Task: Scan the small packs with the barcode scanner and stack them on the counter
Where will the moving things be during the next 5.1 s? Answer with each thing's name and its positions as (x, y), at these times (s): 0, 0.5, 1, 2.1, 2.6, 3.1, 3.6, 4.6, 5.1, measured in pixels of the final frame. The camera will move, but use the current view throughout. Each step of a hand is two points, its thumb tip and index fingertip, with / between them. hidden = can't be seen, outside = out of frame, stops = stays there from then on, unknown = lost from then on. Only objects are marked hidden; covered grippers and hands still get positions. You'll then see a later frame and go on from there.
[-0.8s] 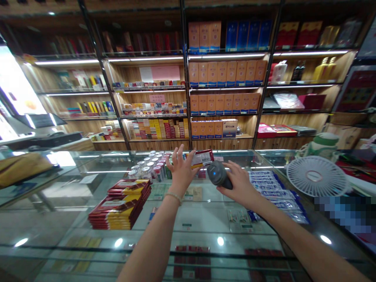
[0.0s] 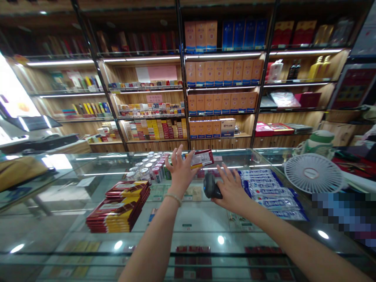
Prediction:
red and yellow snack pack: (199, 160) (200, 160) (205, 160) (217, 168) (229, 164) (221, 168) (219, 162) (219, 161) (200, 160)
black barcode scanner: (214, 189) (213, 193) (221, 204) stops
left hand: (199, 167)/(193, 152) (199, 167)/(194, 153) (203, 169)/(199, 153) (215, 177)/(213, 160) (216, 172)/(215, 156) (220, 170)/(216, 172) (207, 160)/(206, 163) (207, 171)/(206, 153) (183, 172)/(185, 150)
right hand: (212, 199)/(217, 187) (208, 206)/(214, 190) (222, 172)/(224, 163) (221, 179)/(220, 159) (225, 173)/(230, 155) (221, 175)/(224, 160) (228, 170)/(234, 153) (230, 168)/(234, 155) (212, 169)/(217, 154)

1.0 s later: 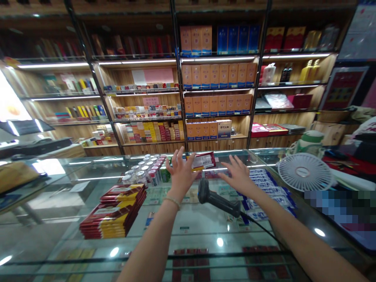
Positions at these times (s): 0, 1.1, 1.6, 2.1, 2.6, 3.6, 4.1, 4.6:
red and yellow snack pack: (201, 162) (213, 169) (225, 165) (217, 170) (215, 164) (215, 163) (196, 162) (138, 189)
left hand: (200, 171)/(195, 155) (211, 179)/(209, 162) (212, 173)/(211, 158) (216, 172)/(212, 173) (203, 162)/(202, 165) (203, 172)/(202, 155) (180, 174)/(181, 153) (112, 208)/(117, 180)
right hand: (218, 173)/(221, 164) (217, 181)/(216, 160) (220, 174)/(225, 156) (217, 176)/(220, 162) (224, 171)/(229, 155) (225, 169)/(229, 156) (208, 170)/(212, 156) (147, 202)/(157, 179)

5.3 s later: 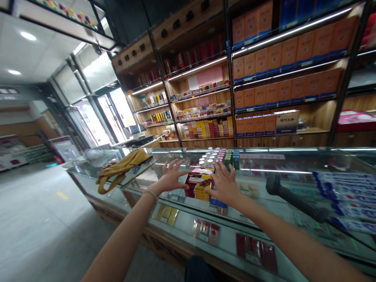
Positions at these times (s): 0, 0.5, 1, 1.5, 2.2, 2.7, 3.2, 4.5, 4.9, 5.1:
red and yellow snack pack: (200, 179) (208, 165) stops
long blue and white pack: (342, 174) (342, 174) (342, 174) (342, 174) (342, 174) (342, 174) (342, 174) (352, 164) (347, 165) (321, 153)
left hand: (188, 188)/(191, 173) (186, 187)/(191, 173) (198, 181)/(198, 164) (219, 170)/(221, 157) (266, 161)/(262, 149) (305, 162)/(301, 151) (347, 166)/(340, 155) (338, 182)/(337, 180) (320, 168)/(319, 169) (299, 160)/(298, 161)
right hand: (205, 186)/(212, 175) (203, 188)/(208, 174) (211, 187)/(212, 168) (242, 178)/(240, 162) (296, 165)/(296, 152) (369, 166)/(364, 155) outside outside outside (363, 159)/(360, 162)

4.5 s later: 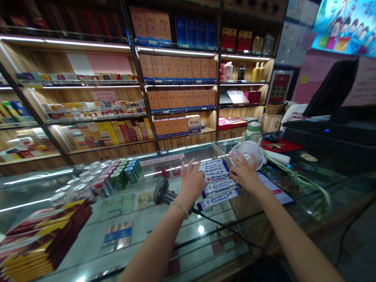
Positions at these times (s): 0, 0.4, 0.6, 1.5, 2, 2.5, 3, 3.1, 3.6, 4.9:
black barcode scanner: (170, 198) (170, 198) (170, 198) (170, 198) (170, 198) (170, 198) (170, 198) (170, 198) (170, 198) (173, 206)
long blue and white pack: (211, 164) (208, 166) (196, 159) (170, 170) (171, 173) (173, 169) (172, 170) (172, 170) (172, 171) (162, 166)
left hand: (204, 181)/(204, 179) (194, 174)/(193, 174) (180, 171)/(180, 171) (152, 174)/(152, 175) (154, 175)/(154, 176) (160, 180)/(157, 167) (155, 177)/(157, 172) (155, 177)/(157, 174) (158, 177)/(157, 171) (146, 175)/(144, 169)
right hand: (231, 171)/(232, 173) (224, 163)/(223, 166) (212, 160)/(212, 163) (183, 164)/(183, 165) (180, 172)/(178, 167) (179, 170)/(179, 166) (177, 172)/(178, 168) (178, 171)/(178, 168) (178, 169)/(179, 170) (163, 190)/(171, 170)

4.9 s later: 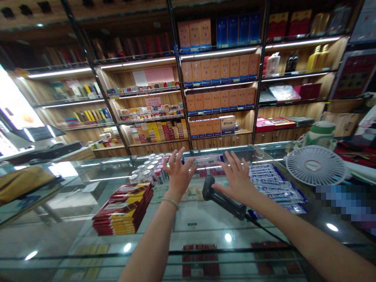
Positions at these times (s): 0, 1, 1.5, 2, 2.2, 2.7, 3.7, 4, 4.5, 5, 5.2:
black barcode scanner: (223, 201) (227, 185) (232, 176) (232, 177) (232, 177) (219, 176) (216, 187) (225, 198) stops
long blue and white pack: (207, 161) (203, 159) (201, 159) (201, 159) (200, 160) (202, 158) (203, 159) (209, 161) (216, 167) stops
left hand: (196, 166)/(194, 160) (191, 165)/(190, 159) (190, 165)/(188, 160) (190, 165)/(188, 159) (190, 166)/(188, 159) (190, 165)/(188, 159) (192, 166)/(190, 159) (198, 168)/(196, 161) (206, 173)/(204, 166) (207, 172)/(203, 173) (208, 173)/(203, 172)
right hand: (213, 182)/(219, 165) (216, 182)/(213, 178) (222, 172)/(226, 177) (221, 172)/(227, 177) (221, 172)/(226, 177) (218, 187)/(219, 176) (214, 193)/(220, 184) (227, 168)/(226, 159) (229, 168)/(227, 165) (229, 165)/(229, 167) (230, 164)/(230, 166)

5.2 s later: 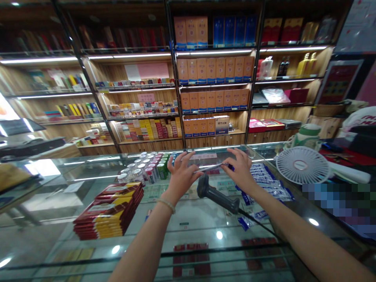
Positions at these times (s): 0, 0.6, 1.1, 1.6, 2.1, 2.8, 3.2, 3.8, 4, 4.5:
long blue and white pack: (210, 167) (214, 161) (219, 160) (187, 187) (151, 212) (141, 211) stops
left hand: (201, 173)/(197, 172) (197, 169)/(195, 169) (200, 170)/(199, 171) (172, 208)/(170, 211) (135, 240)/(136, 245) (135, 236)/(137, 222) (138, 229)/(135, 212) (165, 203)/(161, 186) (178, 196)/(173, 180) (219, 186)/(214, 170)
right hand: (223, 164)/(223, 166) (231, 155)/(232, 158) (237, 153)/(235, 155) (203, 164)/(203, 165) (164, 187)/(164, 185) (152, 190)/(152, 189) (150, 189)/(147, 185) (170, 186)/(165, 171) (186, 180)/(182, 165) (233, 171)/(230, 158)

